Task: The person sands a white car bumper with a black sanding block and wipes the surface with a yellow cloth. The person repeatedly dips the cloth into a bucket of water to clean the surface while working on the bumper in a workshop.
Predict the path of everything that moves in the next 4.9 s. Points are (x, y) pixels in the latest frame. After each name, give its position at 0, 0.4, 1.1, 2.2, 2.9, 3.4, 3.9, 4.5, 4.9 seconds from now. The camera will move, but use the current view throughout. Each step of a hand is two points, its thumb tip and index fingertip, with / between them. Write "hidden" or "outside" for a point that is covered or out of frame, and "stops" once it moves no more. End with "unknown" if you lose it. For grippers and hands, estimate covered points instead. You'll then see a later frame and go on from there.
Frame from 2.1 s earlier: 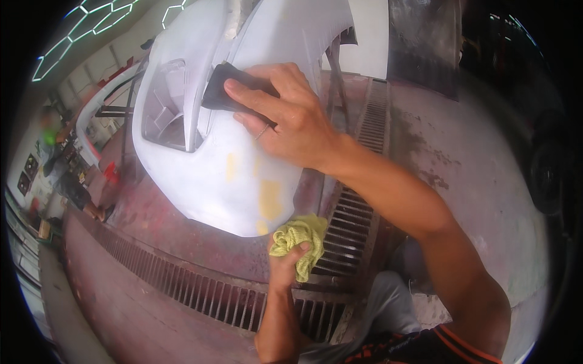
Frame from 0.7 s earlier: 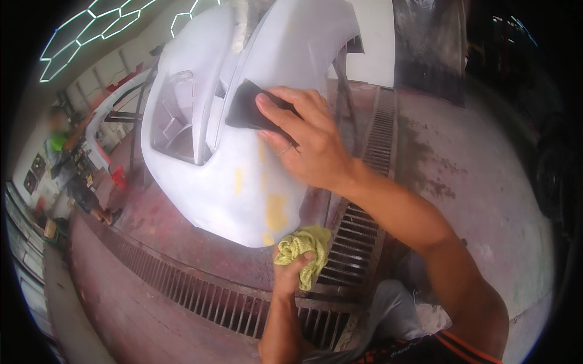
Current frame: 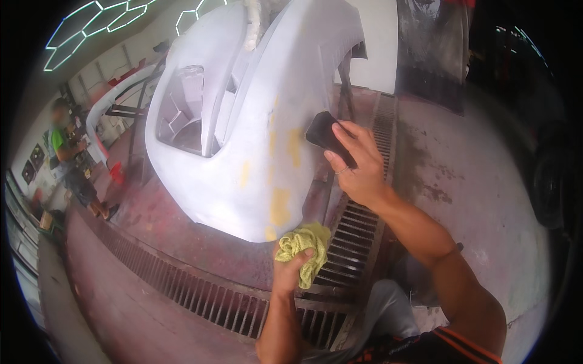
black sanding block: (328, 136) (266, 117) (324, 116) (252, 86) (320, 91) (274, 81) (273, 91) (279, 109) (273, 90)
right hand: (324, 153)/(328, 120) (275, 145)/(269, 113) (323, 135)/(329, 107) (263, 113)/(253, 82) (317, 113)/(325, 86) (272, 107)/(277, 77) (274, 117)/(277, 87) (282, 128)/(279, 99) (275, 115)/(273, 87)

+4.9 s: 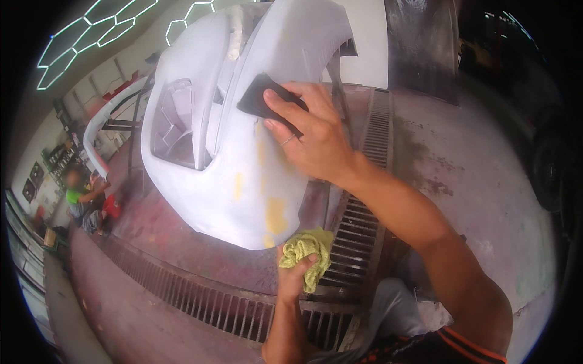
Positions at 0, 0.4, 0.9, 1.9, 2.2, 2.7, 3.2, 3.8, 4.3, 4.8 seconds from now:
black sanding block: (264, 99) (300, 129) (264, 76) (257, 125) (236, 123) (253, 118) (264, 121) (292, 120) (272, 110) (266, 120)
right hand: (268, 124)/(263, 97) (297, 155)/(300, 122) (270, 103)/(265, 72) (270, 155)/(259, 127) (247, 152)/(232, 119) (262, 145)/(256, 115) (270, 146)/(261, 118) (294, 144)/(293, 114) (277, 137)/(278, 106) (277, 146)/(271, 116)

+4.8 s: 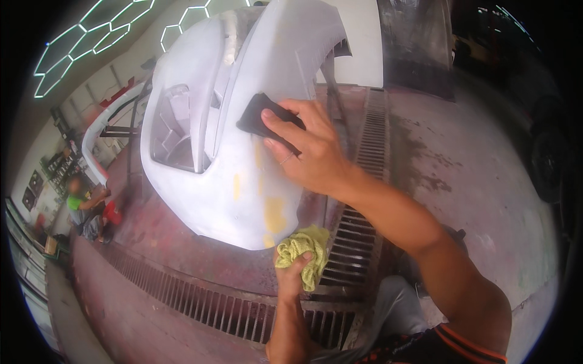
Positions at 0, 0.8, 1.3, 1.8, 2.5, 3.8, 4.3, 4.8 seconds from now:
black sanding block: (262, 118) (257, 118) (243, 110) (305, 121) (257, 118) (256, 152) (241, 127) (267, 157)
right hand: (274, 144)/(267, 115) (265, 144)/(257, 111) (259, 137)/(244, 105) (302, 145)/(304, 112) (267, 143)/(254, 114) (268, 172)/(254, 149) (254, 155)/(237, 117) (269, 179)/(258, 154)

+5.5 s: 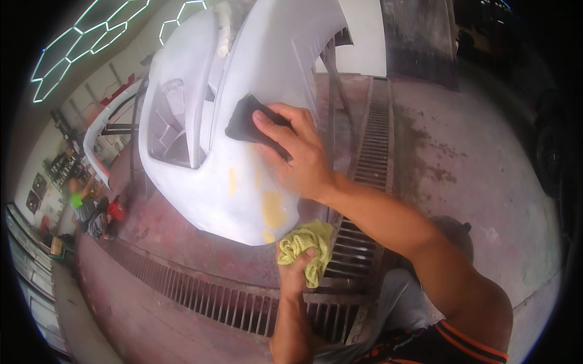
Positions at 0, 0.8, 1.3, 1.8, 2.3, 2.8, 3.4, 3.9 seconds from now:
black sanding block: (252, 122) (260, 119) (265, 141) (258, 134) (269, 178) (265, 146) (282, 152) (289, 135)
right hand: (258, 149)/(252, 115) (260, 140)/(264, 111) (262, 168)/(255, 137) (261, 169)/(248, 139) (265, 189)/(249, 168) (270, 165)/(254, 139) (274, 174)/(260, 147) (287, 158)/(274, 128)

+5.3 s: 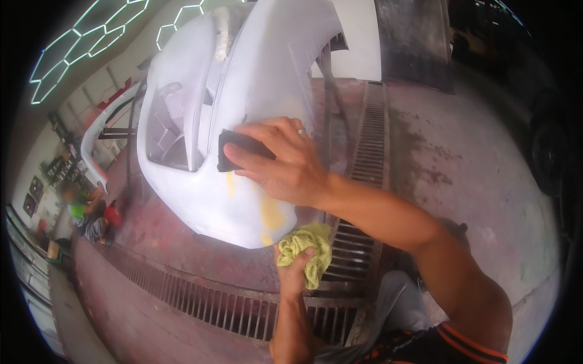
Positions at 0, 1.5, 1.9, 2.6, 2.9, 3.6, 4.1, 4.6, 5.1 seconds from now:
black sanding block: (239, 151) (445, 266) (442, 267) (443, 267) (442, 267) (439, 263) (441, 258) (444, 252) (450, 241)
yellow cloth: (306, 249) (233, 63) (268, 184) (225, 171) (220, 190) (233, 170) (277, 258) (291, 258) (299, 251)
left hand: (309, 247)/(292, 228) (252, 66)/(231, 56) (267, 178)/(268, 168) (230, 188)/(221, 108) (220, 195)/(234, 136) (212, 174)/(252, 120) (264, 262)/(284, 217) (293, 253)/(285, 239) (259, 238)/(284, 227)
right hand: (249, 177)/(230, 153) (443, 271)/(448, 258) (441, 272)/(446, 259) (441, 270)/(446, 258) (440, 270)/(445, 258) (437, 267)/(440, 258) (415, 264)/(417, 257) (442, 241)/(436, 243) (445, 237)/(446, 228)

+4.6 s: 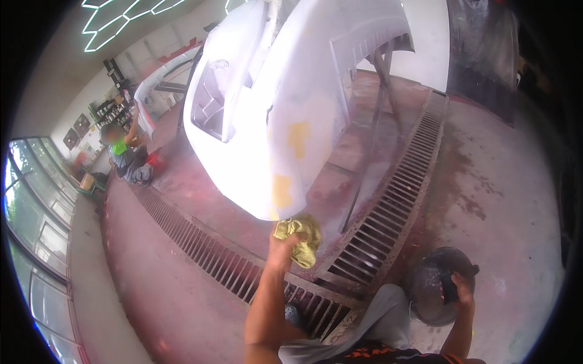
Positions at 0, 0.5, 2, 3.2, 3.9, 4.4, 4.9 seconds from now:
black sanding block: (450, 288) (458, 279) (278, 95) (294, 101) (292, 116) (292, 111) (307, 123)
yellow cloth: (300, 238) (308, 235) (314, 232) stops
left hand: (303, 234)/(301, 220) (276, 211)/(303, 208) (286, 207)/(311, 209) (286, 209)/(305, 205) stops
right hand: (452, 275)/(446, 275) (455, 273)/(461, 264) (286, 117)/(272, 90) (293, 119)/(276, 99) (293, 127)/(279, 106) (296, 129)/(285, 106) (304, 138)/(294, 117)

